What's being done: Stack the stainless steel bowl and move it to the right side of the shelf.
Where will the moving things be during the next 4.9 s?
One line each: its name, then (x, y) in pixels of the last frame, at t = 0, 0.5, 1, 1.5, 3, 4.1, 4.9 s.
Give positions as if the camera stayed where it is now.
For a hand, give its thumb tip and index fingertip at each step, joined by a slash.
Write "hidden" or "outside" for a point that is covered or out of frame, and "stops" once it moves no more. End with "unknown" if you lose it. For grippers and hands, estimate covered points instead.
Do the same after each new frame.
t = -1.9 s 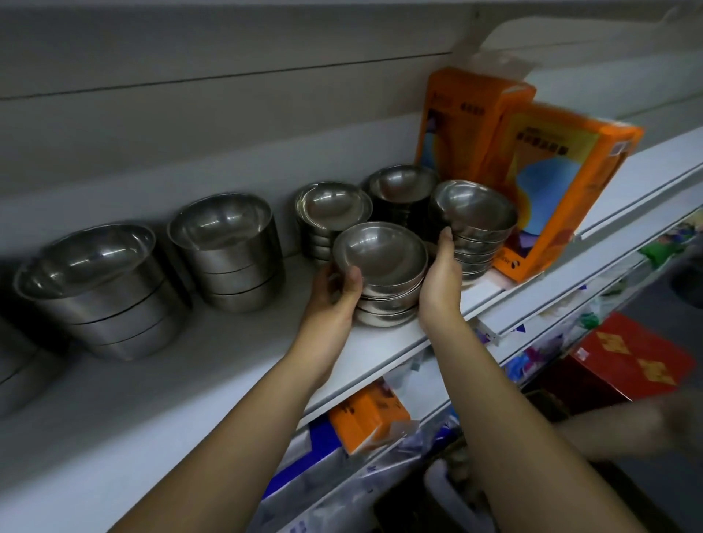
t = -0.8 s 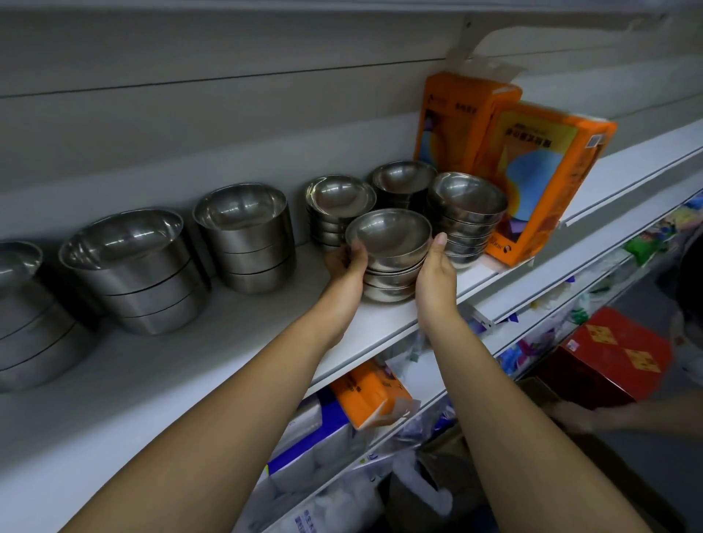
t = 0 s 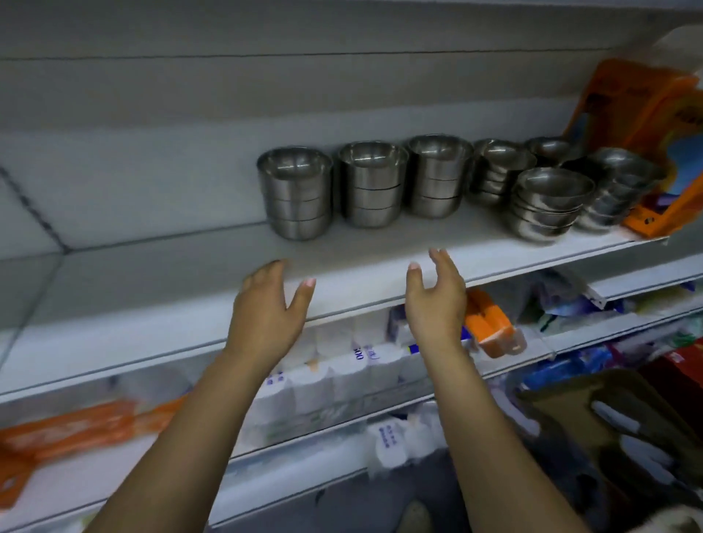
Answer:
left hand: (308, 280)/(287, 264) outside outside outside outside outside outside
right hand: (416, 263)/(430, 249) (98, 349)/(114, 317) outside outside outside outside outside

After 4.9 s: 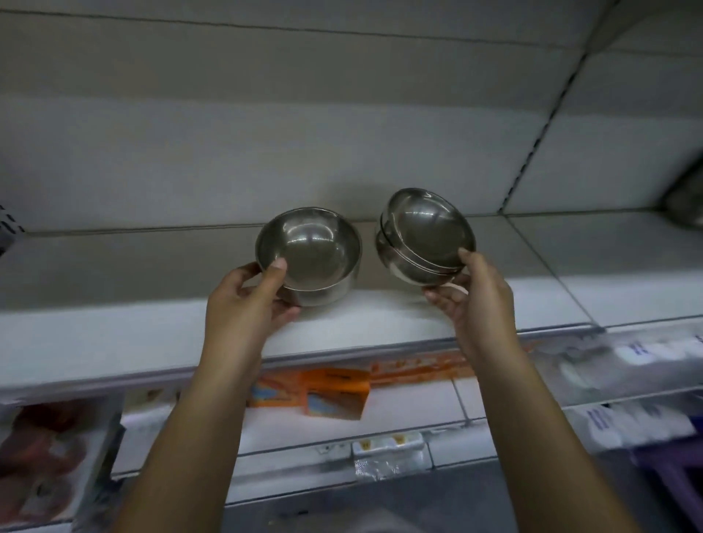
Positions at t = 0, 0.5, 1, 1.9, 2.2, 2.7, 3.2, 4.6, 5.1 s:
straight-sided steel bowl: (309, 255) (547, 279) (695, 287) outside outside outside outside stops
shallow rounded steel bowl: (428, 229) outside outside outside outside outside outside outside outside
shallow rounded steel bowl: (413, 264) (684, 329) outside outside outside outside outside outside outside
left hand: (278, 258)/(269, 261) (537, 273)/(516, 279) (699, 273)/(671, 283) outside outside outside outside outside outside
right hand: (459, 253)/(450, 255) outside outside outside outside outside outside outside outside

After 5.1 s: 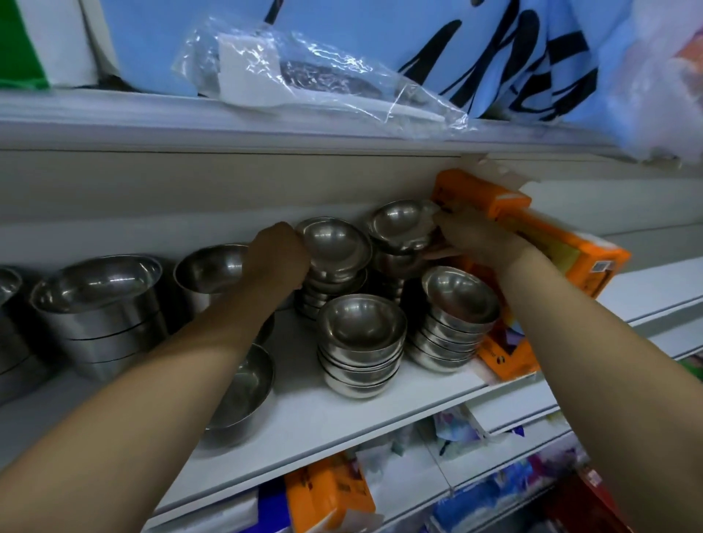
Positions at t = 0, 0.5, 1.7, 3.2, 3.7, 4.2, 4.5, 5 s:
straight-sided steel bowl: (238, 393) (238, 393) (238, 393) (214, 252) stops
shallow rounded steel bowl: (332, 248) (341, 258) (329, 263) stops
shallow rounded steel bowl: (403, 225) (405, 247) stops
stack of three straight-sided steel bowls: (13, 341) (13, 341) (13, 341) (13, 341) (13, 341) outside outside (10, 380)
left hand: (293, 238)/(294, 256) (304, 248)/(304, 261) (199, 282)/(204, 289) (136, 360)/(63, 333) (31, 367)/(25, 383) outside outside outside
right hand: (433, 214)/(424, 217) (432, 227)/(426, 232) (285, 294)/(299, 279) (159, 258)/(247, 196) (147, 276)/(217, 233) outside/(47, 341) outside/(25, 324) outside/(61, 371)

